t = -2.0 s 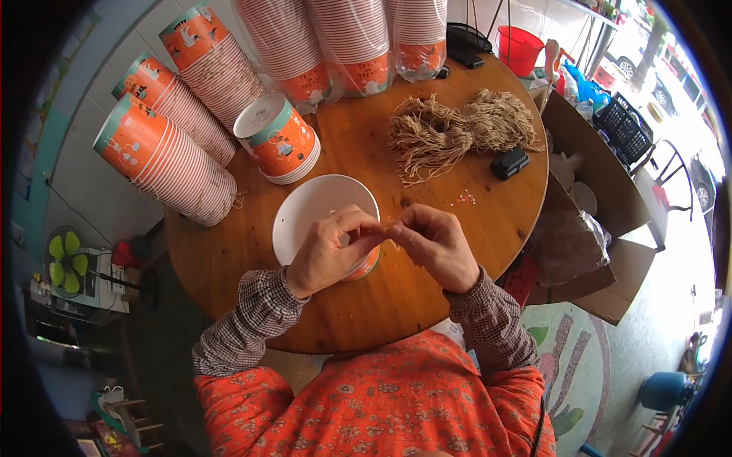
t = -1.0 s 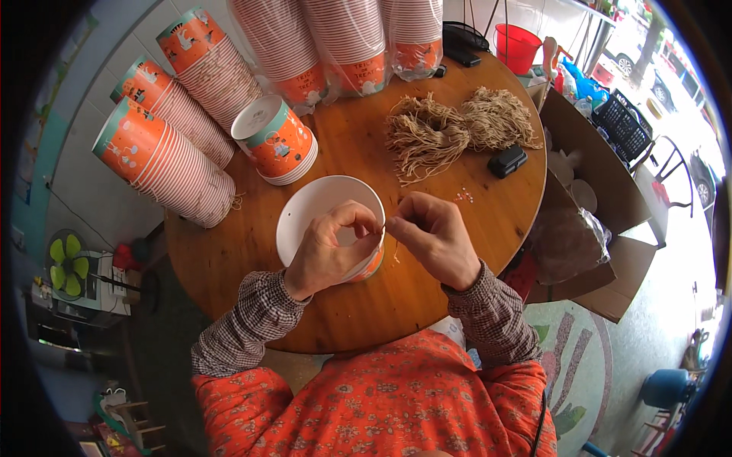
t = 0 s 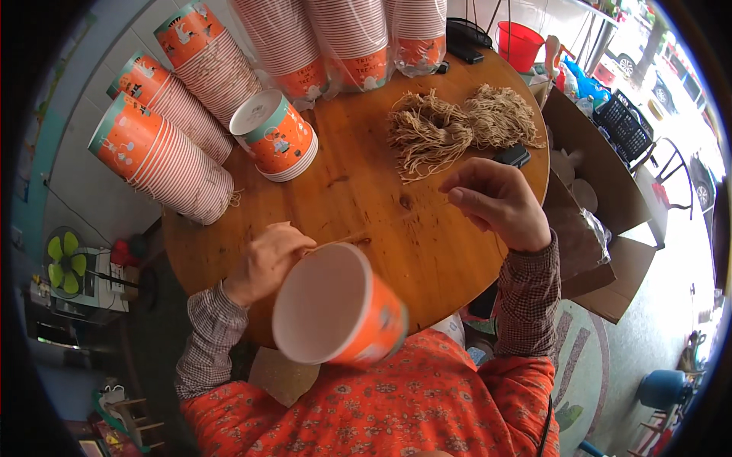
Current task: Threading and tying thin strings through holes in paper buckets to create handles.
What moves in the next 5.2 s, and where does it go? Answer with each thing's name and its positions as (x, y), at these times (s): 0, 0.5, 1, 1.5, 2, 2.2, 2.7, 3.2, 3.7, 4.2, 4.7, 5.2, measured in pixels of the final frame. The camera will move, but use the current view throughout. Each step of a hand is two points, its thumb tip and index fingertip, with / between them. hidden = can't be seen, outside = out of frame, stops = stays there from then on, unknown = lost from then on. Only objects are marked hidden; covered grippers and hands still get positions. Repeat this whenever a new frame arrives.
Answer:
orange paper bucket: (337, 306) (321, 301) (304, 249) (304, 249) (304, 249) (304, 249) (304, 249) (304, 249) (319, 244) (331, 245) (329, 244) (322, 234)
thin tan string: (372, 228) (388, 238) (357, 211) (353, 231) (349, 237) (348, 236) (348, 236) (352, 234) (381, 242) (366, 243) (366, 243) (371, 250)
left hand: (300, 255)/(315, 242) (304, 246)/(316, 236) (355, 278)/(362, 248) (373, 312)/(372, 300) (346, 298)/(342, 289) (344, 299)/(343, 291) (325, 292)/(326, 296) (322, 306)/(315, 283) (305, 272)/(296, 265) (317, 271)/(313, 259) (316, 272)/(313, 261) (332, 287)/(333, 273)
right hand: (448, 193)/(444, 190) (482, 175)/(472, 173) (427, 213)/(417, 206) (416, 259)/(405, 235) (364, 306)/(360, 293) (360, 301)/(359, 292) (356, 293)/(357, 291) (365, 285)/(365, 282) (388, 253)/(390, 247) (375, 250)/(380, 244) (374, 249)/(380, 246) (370, 259)/(374, 249)

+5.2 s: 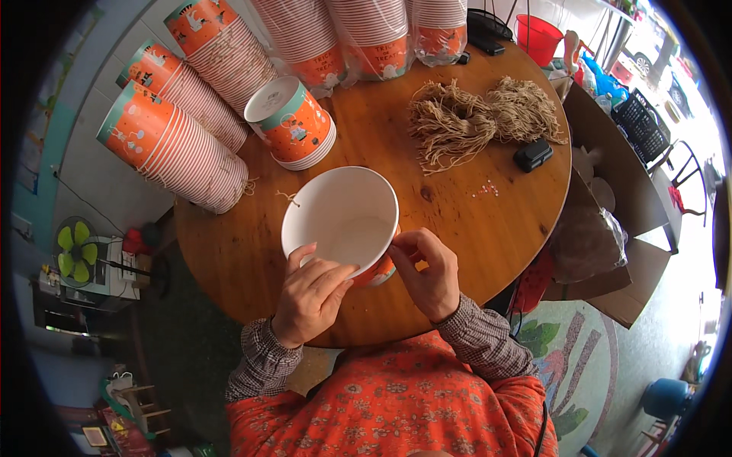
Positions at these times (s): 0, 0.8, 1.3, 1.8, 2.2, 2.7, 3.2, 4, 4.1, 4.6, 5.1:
thin tan string: (392, 243) (381, 258) (378, 254) (405, 187) (388, 200) (389, 204) (385, 209) (377, 229) (375, 226) (386, 229) (394, 237)
left hand: (350, 281)/(352, 267) (378, 256)/(385, 249) (376, 253)/(375, 251) (366, 251)/(370, 251) (360, 248)/(365, 249) (360, 232)/(369, 235) (364, 233)/(369, 225) (373, 228)/(377, 221) (375, 227)/(377, 220) (384, 235)/(378, 218) (379, 254)/(379, 241)
right hand: (391, 252)/(395, 242) (389, 261)/(387, 244) (391, 260)/(390, 228) (428, 199)/(428, 190) (393, 226)/(387, 217) (404, 212)/(406, 222) (394, 231)/(397, 228) (391, 237)/(381, 222) (391, 237)/(380, 219) (397, 230)/(395, 207) (408, 223)/(408, 212)

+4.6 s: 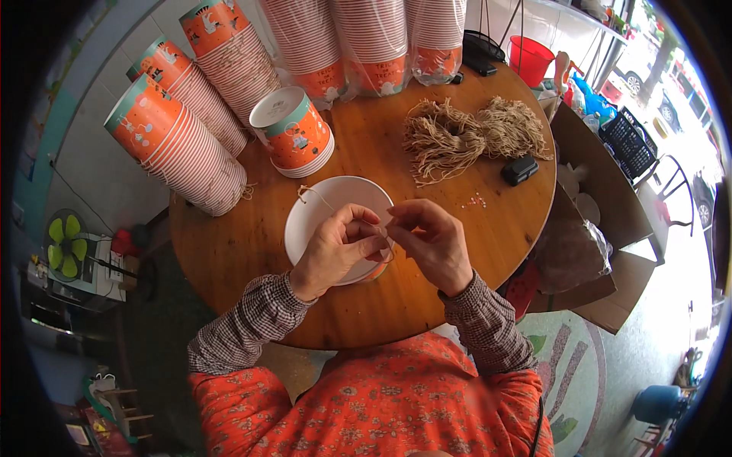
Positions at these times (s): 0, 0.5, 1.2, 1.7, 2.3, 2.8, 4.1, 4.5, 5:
thin tan string: (383, 232) (390, 239) (345, 224) (338, 229) (342, 238) (335, 231) (363, 225) (363, 230) (365, 232)
left hand: (381, 237)/(376, 222) (375, 255)/(375, 244) (365, 263)/(369, 259) (348, 260)/(357, 261) (341, 257)/(344, 256) (334, 255)/(345, 253) (344, 268)/(356, 262) (346, 258)/(355, 252) (352, 254)/(350, 248)
right hand: (393, 233)/(392, 212) (404, 226)/(404, 216) (349, 257)/(357, 245) (351, 254)/(357, 250) (352, 267)/(353, 260) (338, 255)/(342, 247) (367, 262)/(366, 256) (371, 271)/(368, 257) (371, 272)/(371, 261)

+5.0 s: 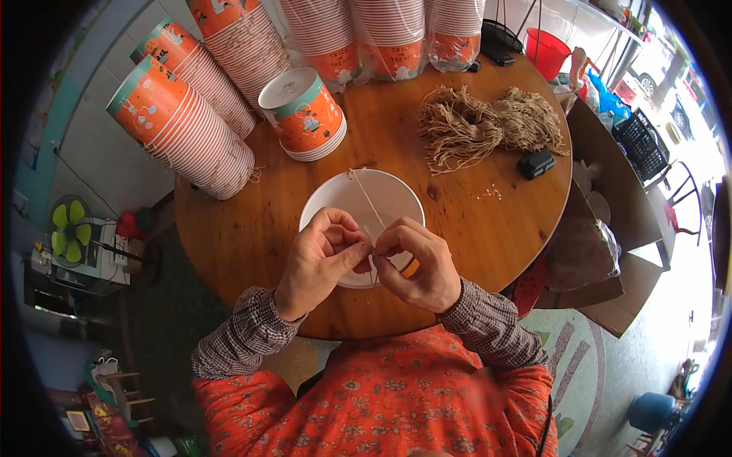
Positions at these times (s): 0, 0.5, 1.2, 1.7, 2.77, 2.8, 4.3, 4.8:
orange paper bucket: (361, 224) (361, 224) (361, 224) (361, 224) (361, 224) (361, 224) (387, 252) (390, 236)
thin tan string: (379, 221) (380, 220) (388, 222) (377, 228) (379, 233) (381, 233) (385, 259) (397, 244)
left hand: (365, 243)/(362, 237) (366, 255)/(371, 245) (369, 250)/(374, 241) (364, 244)/(377, 242) (378, 256)/(382, 254) (380, 255)/(383, 253) (366, 265)/(361, 263) (358, 287)/(354, 287)
right hand: (383, 264)/(384, 252) (383, 259)/(384, 249) (387, 254)/(394, 242) (388, 254)/(387, 243) (406, 251)/(407, 242) (406, 251)/(407, 242) (402, 263)/(399, 254) (445, 180)/(446, 183)

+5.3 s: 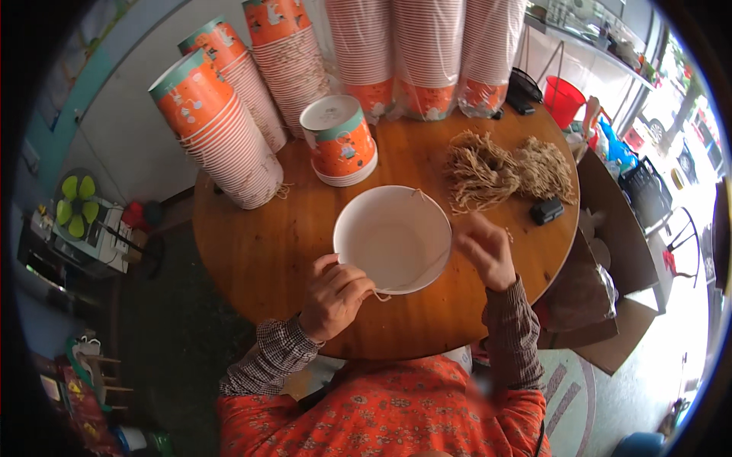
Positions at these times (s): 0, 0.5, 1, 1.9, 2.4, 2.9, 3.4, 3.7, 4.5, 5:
orange paper bucket: (392, 239) (290, 189) (185, 56) (174, 67) (186, 86) (197, 98) stops
thin tan string: (444, 243) (290, 231) hidden hidden (180, 144) (180, 144) (180, 144) hidden hidden hidden
left hand: (369, 288)/(370, 283) (273, 222)/(270, 216) (142, 107)/(145, 104) (135, 97)/(118, 73) (138, 68)/(129, 56) (178, 87)/(168, 70) (324, 150)/(317, 126) (330, 146)/(327, 135) (357, 222)/(349, 200) (367, 211)/(353, 191)
right hand: (457, 241)/(458, 242) (400, 280)/(400, 274) (400, 276)/(399, 270) (399, 277)/(397, 271) (398, 278)/(395, 271) (399, 278)/(396, 272) (404, 267)/(404, 262) (397, 215)/(396, 202) (353, 157)/(351, 146) (352, 121)/(352, 114)

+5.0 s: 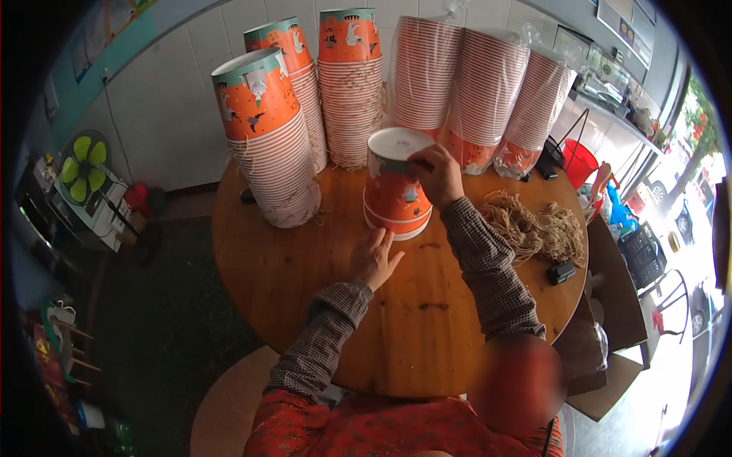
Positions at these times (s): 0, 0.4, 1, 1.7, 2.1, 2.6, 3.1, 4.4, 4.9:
orange paper bucket: (399, 175) (470, 170) (423, 239) (421, 236) (421, 236) (421, 236) (421, 236) (421, 236) (414, 235)
thin tan string: hidden hidden hidden hidden (488, 256) (490, 252) (486, 272) stops
left hand: (404, 253)/(393, 231) (400, 245)/(394, 223) (367, 229)/(375, 224) (403, 259)/(390, 229) (437, 289)/(444, 274) (459, 307)/(466, 298) (435, 277)/(434, 279) (426, 283)/(433, 277) (422, 271)/(425, 260)
right hand: (416, 166)/(416, 159) (528, 171)/(522, 169) (447, 266)/(446, 267) (488, 266)/(489, 265) (486, 261)/(488, 260) (484, 261)/(487, 260) (443, 290)/(440, 281) (444, 288)/(441, 288) (441, 273)/(438, 274)

